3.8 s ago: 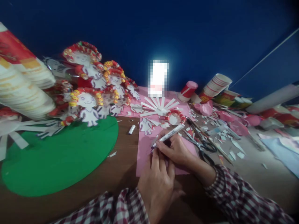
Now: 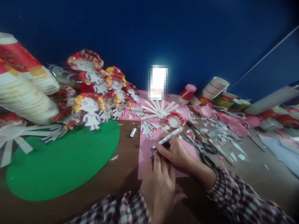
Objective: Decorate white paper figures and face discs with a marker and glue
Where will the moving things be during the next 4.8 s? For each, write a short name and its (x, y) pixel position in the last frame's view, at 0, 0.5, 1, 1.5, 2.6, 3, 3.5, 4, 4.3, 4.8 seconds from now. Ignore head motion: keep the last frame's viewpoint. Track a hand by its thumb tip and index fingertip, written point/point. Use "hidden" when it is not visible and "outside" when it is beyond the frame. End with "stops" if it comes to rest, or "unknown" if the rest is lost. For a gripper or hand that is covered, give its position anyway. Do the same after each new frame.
white marker pen: (169, 138) (169, 138) (169, 136) (169, 137) (169, 136) (170, 136) (171, 135) (170, 135) (171, 134) (183, 128)
white paper body figure: (154, 151) (154, 151) (154, 150) (154, 150) (155, 150) (155, 149) (155, 149) (155, 149) (156, 149) (159, 147)
right hand: (158, 144)/(158, 147) (158, 144)/(158, 147) (158, 143)/(159, 147) (158, 144)/(159, 146) (159, 143)/(160, 147) (160, 141)/(162, 146) (160, 140)/(162, 147) (159, 141)/(160, 145) (160, 140)/(163, 146) (168, 131)/(169, 136)

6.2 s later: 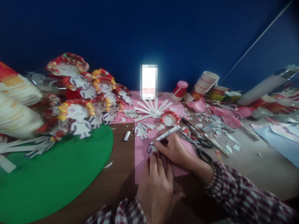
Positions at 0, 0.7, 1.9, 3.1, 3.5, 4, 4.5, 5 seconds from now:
white marker pen: (167, 134) (175, 127) (172, 138) (170, 139) (171, 138) (171, 139) (172, 137) (173, 136)
left hand: (183, 192)/(166, 159) (180, 181)/(165, 156) (180, 173)/(161, 152) (180, 175)/(162, 155) (178, 175)/(161, 154) (180, 173)/(161, 155) (180, 175)/(162, 156) (179, 177)/(162, 156)
right hand: (156, 141)/(159, 147) (161, 132)/(163, 137) (159, 141)/(159, 142) (157, 141)/(157, 142) (158, 141)/(158, 141) (158, 142)/(158, 142) (159, 140)/(158, 139) (159, 138)/(159, 137)

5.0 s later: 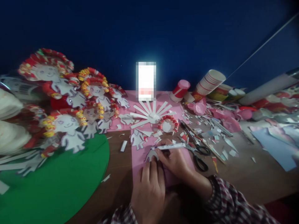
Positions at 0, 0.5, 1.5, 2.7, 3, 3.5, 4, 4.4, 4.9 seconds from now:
white marker pen: (171, 146) (172, 146) (172, 144) (181, 146) (173, 147) stops
right hand: (157, 149)/(157, 147) (158, 148)/(158, 147) (159, 147)/(158, 147) (163, 147)/(164, 148) (159, 151)/(160, 152) (158, 151)/(159, 151) (157, 152)/(158, 151) (157, 152)/(158, 151) (158, 150)/(159, 149)

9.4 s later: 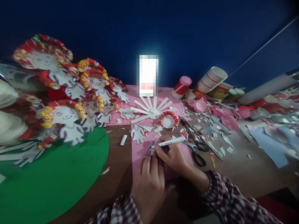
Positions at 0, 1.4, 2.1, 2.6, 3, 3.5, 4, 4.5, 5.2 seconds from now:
white marker pen: (171, 142) (183, 132) (191, 136) (179, 140) (161, 163) stops
white paper body figure: (152, 151) (154, 149) (157, 149) (157, 157) (159, 157) (159, 158) (159, 165) (159, 150) (170, 147)
left hand: (174, 179)/(159, 160) (173, 176)/(160, 159) (176, 177)/(164, 156) (147, 163)/(146, 156) (151, 153)/(147, 150) (152, 151)/(147, 151) (150, 157)/(149, 160) (155, 153)/(147, 151) (168, 144)/(160, 140)
right hand: (157, 146)/(158, 146) (166, 135)/(168, 138) (180, 130)/(180, 127) (185, 134)/(177, 124) (176, 144)/(168, 133) (170, 145)/(161, 135) (166, 144)/(162, 131) (165, 147)/(161, 139) (172, 144)/(173, 149)

